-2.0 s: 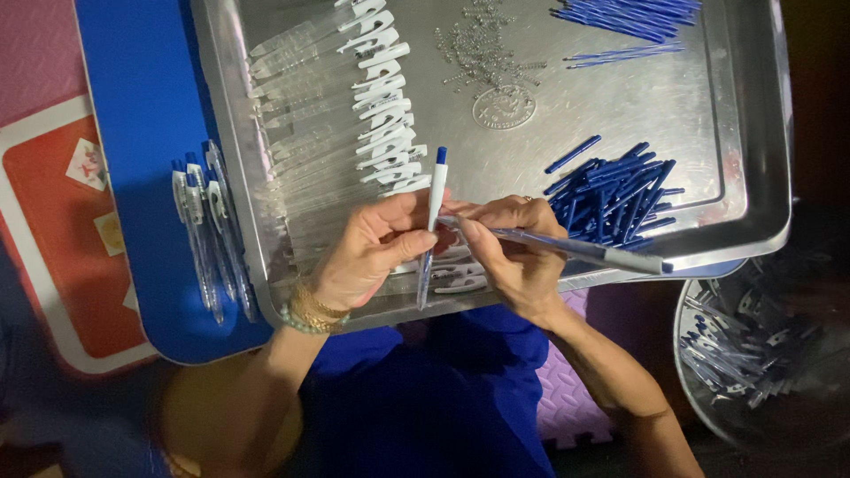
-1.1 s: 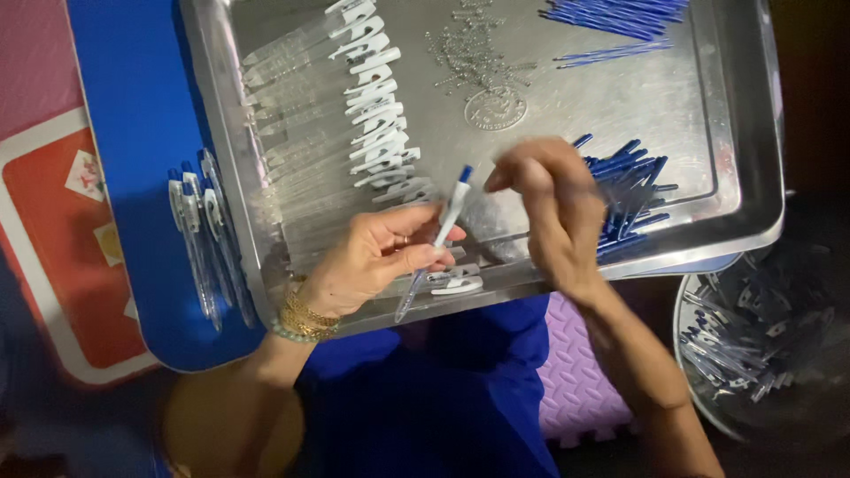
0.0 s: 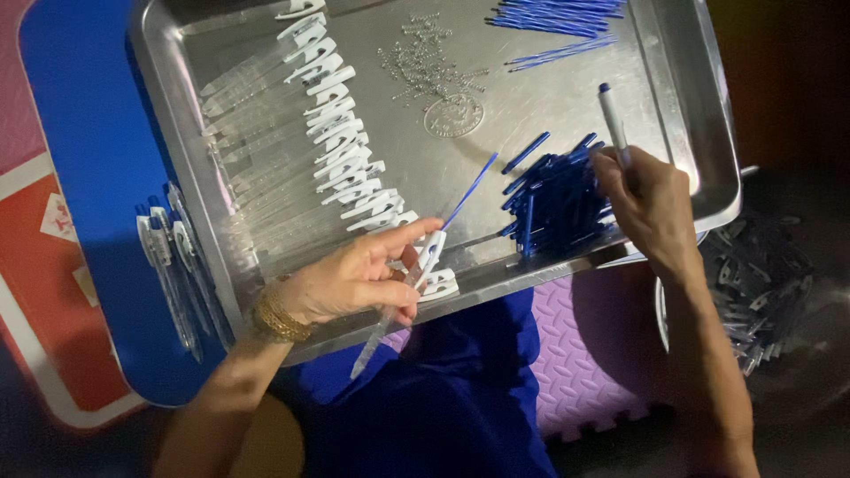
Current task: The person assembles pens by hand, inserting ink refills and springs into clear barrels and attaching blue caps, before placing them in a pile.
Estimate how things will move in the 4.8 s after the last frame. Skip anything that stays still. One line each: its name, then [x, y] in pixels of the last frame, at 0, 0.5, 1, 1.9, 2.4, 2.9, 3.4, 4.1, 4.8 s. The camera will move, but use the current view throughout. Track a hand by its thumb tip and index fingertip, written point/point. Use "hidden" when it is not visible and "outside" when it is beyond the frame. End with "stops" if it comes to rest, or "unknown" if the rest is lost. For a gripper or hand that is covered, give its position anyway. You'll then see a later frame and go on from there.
clear pen with white clip and blue button: [620, 149] [616, 22] outside [556, 44] [566, 66] [631, 112] [468, 181] [466, 205] [496, 157]
clear pen barrel with white clip: [400, 303] [406, 192] hidden hidden hidden hidden hidden hidden hidden
clear pen barrel with white clip: [162, 279] hidden hidden hidden [159, 291] [111, 286] [306, 250] [331, 250] [354, 269]
dark blue pen plunger: hidden hidden hidden hidden [155, 209] [104, 196] [317, 159] [354, 167] [400, 184]
thin blue ink refill: [467, 194] [510, 98] [548, 32] hidden hidden hidden hidden hidden hidden
left hand: [417, 299]/[443, 221] [430, 196]/[459, 124] [404, 61]/[410, 96] [119, 163]/[104, 134] [195, 290]/[167, 262] [171, 279]/[159, 242] [340, 254]/[345, 213] [374, 244]/[367, 210] [385, 266]/[392, 230]
right hand: [599, 158]/[593, 171] [569, 44]/[552, 66] [587, 0]/[570, 12] [562, 58]/[555, 52] [543, 83]/[538, 82] [602, 125]/[554, 150] [377, 212]/[396, 204] [369, 222]/[388, 216] [432, 177]/[411, 158]

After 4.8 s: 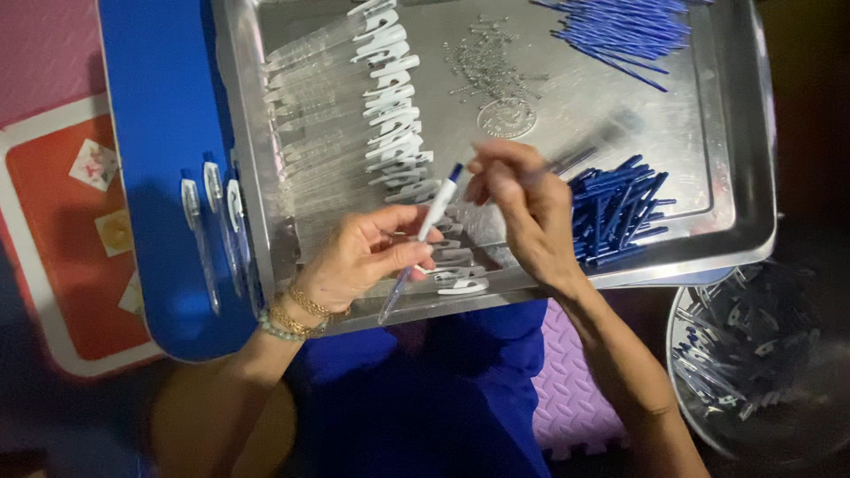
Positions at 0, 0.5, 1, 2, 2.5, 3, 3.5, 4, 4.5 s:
clear pen with white clip and blue button: [564, 159] [605, 115] [681, 167] [625, 71] [621, 94] [692, 51] [675, 67] [645, 90] [702, 98]
clear pen barrel with white clip: [418, 246] [440, 299] [429, 247] [401, 92] [391, 80] [447, 89] [322, 36] [332, 30] hidden
dark blue pen plunger: [456, 174] [534, 173] hidden hidden hidden hidden hidden hidden hidden
thin blue ink refill: hidden [431, 312] [423, 255] [517, 103] [554, 96] [591, 70] [628, 70] hidden hidden
left hand: [430, 252]/[439, 219] [457, 307]/[484, 230] [453, 248]/[478, 178] [409, 72]/[419, 89] [416, 74]/[412, 71] [462, 78]/[465, 91] [364, 37]/[357, 6] [350, 14]/[347, 10] [266, 26]/outside
right hand: [497, 170]/[478, 149] [577, 128]/[558, 138] [634, 170]/[642, 156] [569, 105]/[559, 111] [586, 98]/[584, 94] [633, 75]/[630, 75] [661, 66]/[664, 53] [633, 88]/[629, 82] [667, 97]/[655, 93]

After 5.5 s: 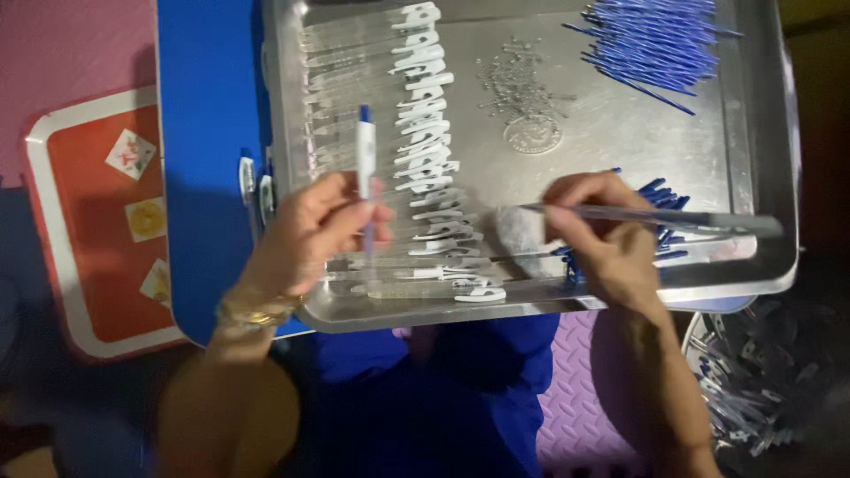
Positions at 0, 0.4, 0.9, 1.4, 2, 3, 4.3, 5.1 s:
clear pen with white clip and blue button: [651, 216] [565, 208] [561, 215] [499, 314] [561, 160] [582, 142] [761, 64] [757, 130]
clear pen barrel with white clip: [368, 193] [440, 222] [445, 227] [448, 234] [470, 262] [497, 247] [361, 79] hidden
dark blue pen plunger: [364, 116] [449, 147] [451, 157] [454, 160] [503, 198] hidden hidden hidden
thin blue ink refill: hidden hidden hidden hidden hidden hidden [678, 101] [690, 124]
left hand: [366, 207]/[382, 198] [441, 229]/[457, 204] [452, 234]/[460, 205] [454, 238]/[452, 211] [471, 270]/[491, 218] [507, 246]/[531, 175] [401, 75]/[404, 59] [259, 224]/[245, 196]
right hand: [547, 214]/[559, 211] [471, 205]/[489, 198] [471, 211]/[487, 206] [457, 248]/[449, 229] [504, 189]/[493, 201] [558, 161]/[536, 175] [742, 38]/[715, 51] [776, 107]/[706, 126]

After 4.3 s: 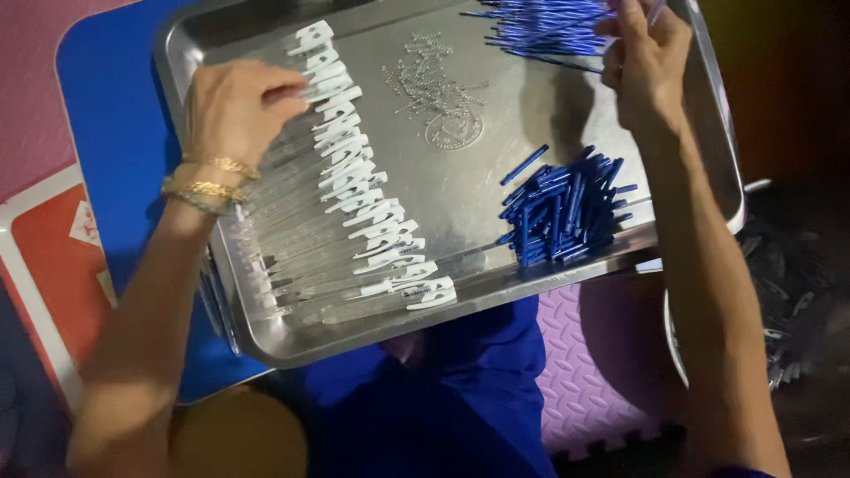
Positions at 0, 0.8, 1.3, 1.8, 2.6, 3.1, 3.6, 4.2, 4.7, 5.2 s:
clear pen with white clip and blue button: [653, 13] [653, 83] [589, 169] [501, 194] [502, 205] [499, 209] [490, 203] [462, 314] [480, 158] [482, 173]
clear pen barrel with white clip: [210, 299] [177, 276] [205, 256] [367, 244] [370, 252] [377, 247] [379, 252] [384, 248] [406, 282] [401, 301]
dark blue pen plunger: hidden [172, 209] [212, 165] [378, 163] [377, 174] [379, 173] [388, 173] [395, 167] [443, 202] [442, 219]
thin blue ink refill: [584, 66] [607, 84] stops
left hand: [310, 98]/[309, 81] [206, 272]/[189, 248] [266, 245]/[283, 244] [391, 245]/[404, 214] [394, 247]/[412, 222] [406, 247]/[413, 214] [405, 248]/[412, 215] [411, 244]/[414, 207] [424, 284]/[437, 218] [420, 299]/[442, 227]
right hand: outside/[608, 9] [662, 58]/[608, 88] [517, 176]/[525, 188] [410, 213]/[429, 204] [420, 218]/[439, 208] [410, 221]/[430, 213] [414, 215]/[427, 212] [422, 271]/[416, 256] [437, 186]/[438, 201] [434, 215]/[437, 222]

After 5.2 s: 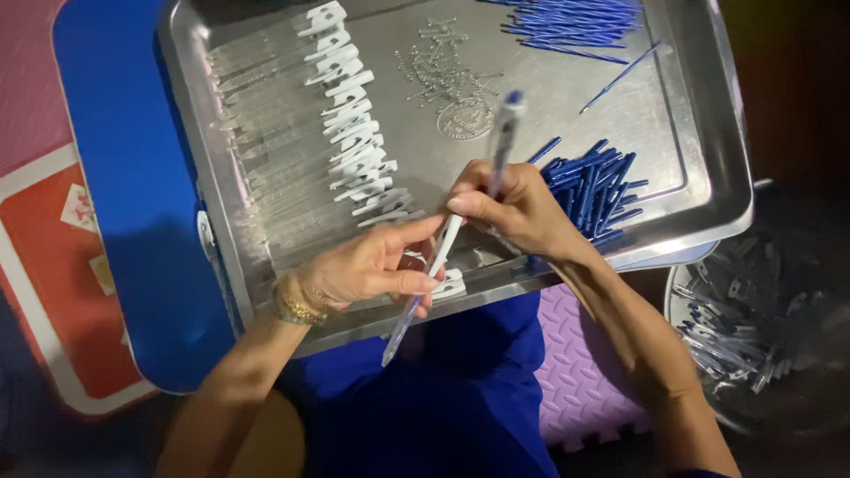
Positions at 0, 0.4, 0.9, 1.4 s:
clear pen with white clip and blue button: [501, 162] [624, 66] [603, 122] [623, 7]
clear pen barrel with white clip: [422, 288] [413, 306] [418, 236] [355, 179]
dark blue pen plunger: [461, 207] [543, 146] [547, 153] hidden
thin blue ink refill: [417, 300] [457, 238] [472, 157] [531, 62]
left hand: [434, 289]/[456, 216] [428, 304]/[462, 225] [437, 231]/[464, 151] [377, 179]/[389, 155]
right hand: [450, 203]/[452, 211] [578, 87]/[572, 127] [570, 151]/[566, 161] [583, 22]/[573, 44]

